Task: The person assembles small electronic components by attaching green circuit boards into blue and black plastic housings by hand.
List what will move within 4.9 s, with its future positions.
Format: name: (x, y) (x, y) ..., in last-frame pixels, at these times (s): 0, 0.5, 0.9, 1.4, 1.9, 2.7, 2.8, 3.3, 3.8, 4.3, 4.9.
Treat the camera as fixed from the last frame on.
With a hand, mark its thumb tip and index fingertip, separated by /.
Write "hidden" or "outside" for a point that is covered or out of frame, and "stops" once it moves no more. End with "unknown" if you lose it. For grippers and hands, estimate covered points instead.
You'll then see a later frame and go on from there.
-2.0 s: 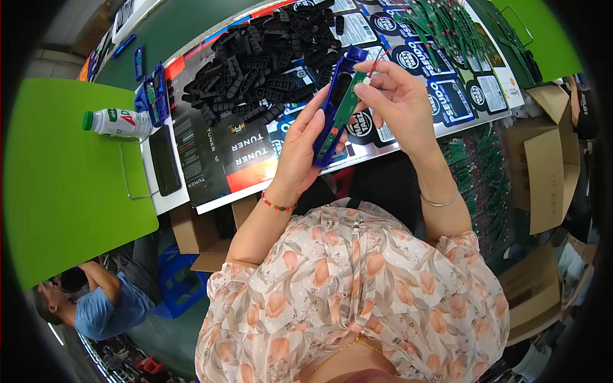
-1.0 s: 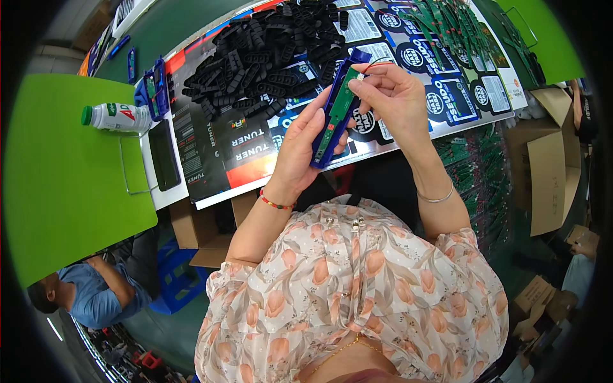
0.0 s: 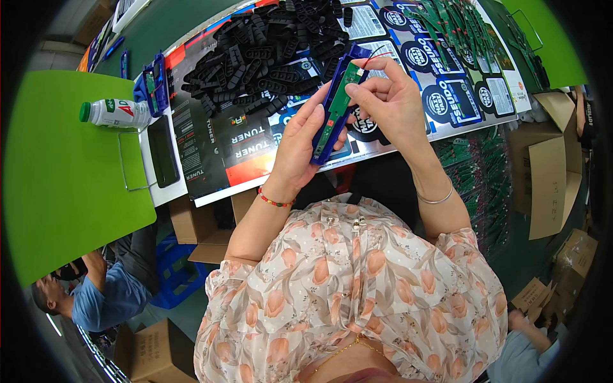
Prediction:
blue plastic housing: (338, 104) (334, 105) (337, 110) (340, 109) (300, 64) outside outside outside stops
green circuit board with wires: (338, 109) (340, 111) (339, 114) (337, 111) (299, 63) outside outside (219, 1) stops
left hand: (319, 103)/(330, 82) (318, 104)/(331, 82) (326, 107)/(334, 85) (328, 109)/(335, 83) (301, 61)/(296, 37) outside outside (322, 39)/(324, 18) (308, 104)/(315, 92) (315, 108)/(323, 97) (323, 108)/(330, 98)
right hand: (350, 89)/(353, 68) (355, 87)/(358, 70) (355, 89)/(356, 71) (350, 91)/(351, 77) (351, 82)/(356, 60) (357, 106)/(355, 96) (358, 107)/(357, 96) (357, 101)/(356, 94) (390, 4)/outside (342, 3)/outside (362, 32)/(364, 24)

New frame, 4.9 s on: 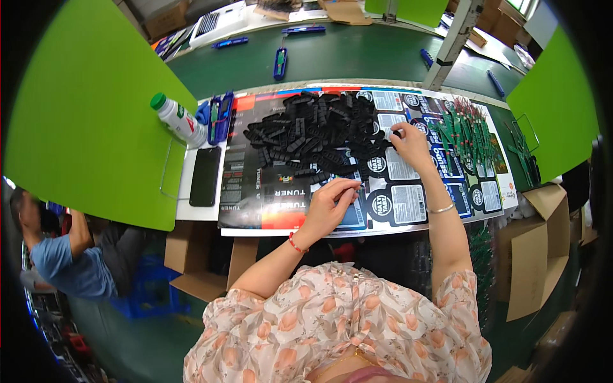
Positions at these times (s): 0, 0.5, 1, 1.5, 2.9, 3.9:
blue plastic housing: (426, 58) (426, 58) (426, 58) (426, 58) (426, 58) (382, 64)
black button strip: hidden hidden hidden (385, 168) (392, 170) (381, 182)
left hand: (352, 190)/(358, 184) (348, 190)/(356, 183) (351, 191)/(359, 184) (352, 191)/(358, 185) (366, 130)/(375, 127) (394, 69)/(377, 56)
right hand: (391, 136)/(394, 129) (358, 163)/(355, 152) (367, 163)/(365, 152) (379, 170)/(379, 158) (387, 172)/(390, 164) (382, 184)/(384, 173)

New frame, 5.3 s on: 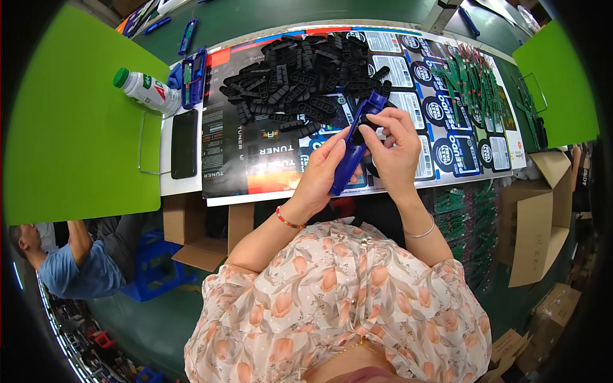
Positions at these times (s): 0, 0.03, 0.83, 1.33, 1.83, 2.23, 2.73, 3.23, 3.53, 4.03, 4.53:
black button strip: (360, 133) (360, 133) (359, 131) (352, 125) (358, 117) (359, 121) (364, 124) (364, 123) (363, 122) hidden hidden
green circuit board with wires: hidden hidden (447, 74) (454, 62) (366, 141) (358, 147) (357, 148) (357, 147) (357, 145) (354, 145) (359, 141)
left hand: (341, 139)/(352, 126) (341, 139)/(352, 126) (340, 139)/(349, 121) (334, 133)/(344, 117) (340, 129)/(347, 111) (340, 134)/(348, 112) (343, 137)/(353, 117) (343, 134)/(354, 115) (342, 131)/(354, 114) (347, 135)/(356, 118) (358, 148)/(358, 120)
right hand: (364, 128)/(370, 117) (364, 129)/(371, 116) (441, 74)/(444, 70) (465, 55)/(473, 40) (388, 116)/(390, 103) (378, 126)/(379, 112) (378, 126)/(380, 114) (380, 123)/(382, 114) (378, 124)/(383, 114) (372, 129)/(381, 105) (374, 125)/(375, 114)

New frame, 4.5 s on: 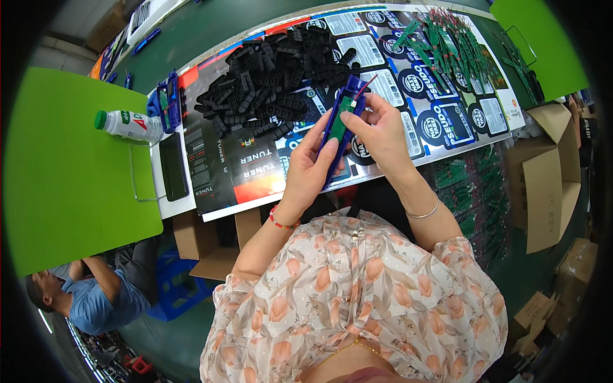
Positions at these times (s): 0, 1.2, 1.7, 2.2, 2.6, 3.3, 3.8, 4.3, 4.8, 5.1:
blue plastic housing: (341, 129) (256, 3) outside (230, 13) stops
green circuit board with wires: (339, 131) outside outside (228, 14) stops
blue plastic housing: outside outside outside outside outside (303, 113) (329, 132) (333, 136) (333, 134) (339, 130)
black button strip: hidden (365, 85) (365, 85) (365, 85) (365, 85) (368, 83) (351, 113) (341, 121) stops
left hand: (334, 140)/(331, 111) (250, 7)/(251, 8) outside outside outside (321, 144)/(313, 106) (320, 133)/(332, 118) (321, 137)/(330, 117) stops
right hand: (345, 114)/(347, 102) (368, 121)/(370, 102) (368, 117)/(368, 100) (364, 128)/(361, 114) (365, 120)/(361, 108) (369, 92)/(370, 78) (359, 109)/(356, 93) (343, 121)/(340, 103) (345, 120)/(351, 80) (349, 110)/(358, 70)

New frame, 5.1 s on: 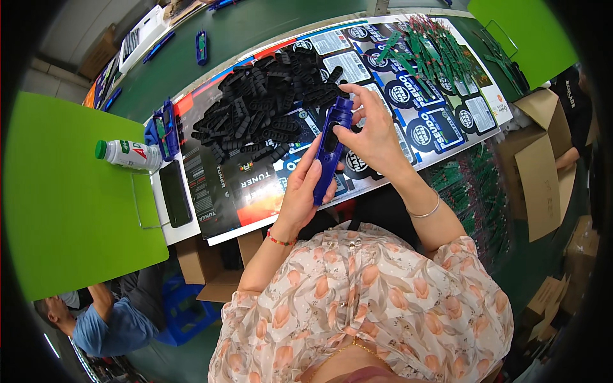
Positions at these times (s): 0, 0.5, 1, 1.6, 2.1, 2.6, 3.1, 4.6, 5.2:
blue plastic housing: (331, 150) (330, 147) (319, 149) (317, 147) (319, 143) (300, 132) (293, 140) (313, 143) (318, 142)
black button strip: (332, 137) (329, 136) (323, 135) (321, 131) (321, 126) (316, 124) (312, 122) (317, 126) hidden
green circuit board with wires: hidden (408, 66) (402, 64) (383, 106) (338, 139) (360, 172) (361, 172) (318, 147) (317, 147)
left hand: (317, 160)/(319, 135) (316, 159)/(316, 135) (304, 158)/(312, 133) (305, 150)/(312, 131) (304, 148)/(308, 126) (321, 149)/(305, 122) (337, 153)/(304, 122) (309, 149)/(313, 124) (310, 151)/(315, 128)
right hand: (339, 128)/(345, 89) (335, 126)/(338, 87) (400, 65)/(403, 55) (394, 86)/(396, 65) (361, 114)/(360, 95) (355, 147)/(333, 124) (357, 144)/(338, 120) (333, 122)/(327, 99) (328, 128)/(327, 102)

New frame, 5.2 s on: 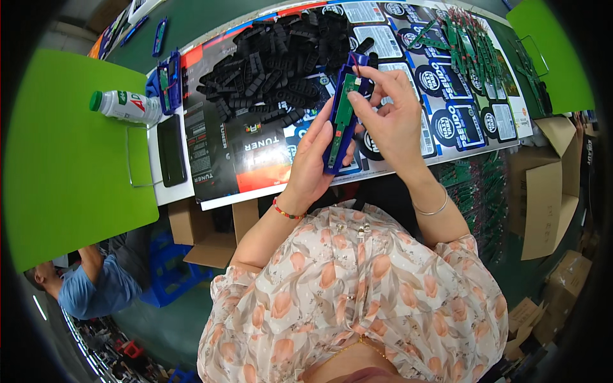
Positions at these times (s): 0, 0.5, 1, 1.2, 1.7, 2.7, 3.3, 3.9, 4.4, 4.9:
blue plastic housing: (345, 113) (364, 116) (377, 120) (380, 121) (376, 49) outside outside stops
green circuit board with wires: (342, 118) (370, 123) (376, 124) (379, 123) (377, 48) outside outside stops
black button strip: hidden hidden hidden hidden (370, 83) (370, 83) (368, 75) (399, 89) (403, 92) (408, 89)
left hand: (328, 121)/(335, 97) (329, 121)/(334, 96) (331, 125)/(336, 100) (338, 132)/(337, 104) (324, 77)/(319, 55) outside (308, 37)/(310, 29) (308, 33)/(312, 28) stops
right hand: (353, 100)/(357, 72) (353, 97)/(358, 78) (355, 100)/(380, 55) (354, 104)/(366, 61) (368, 93)/(389, 60) (381, 115)/(381, 101) (373, 78)/(370, 65) (401, 97)/(399, 81) (406, 97)/(403, 76) (399, 92)/(407, 78)

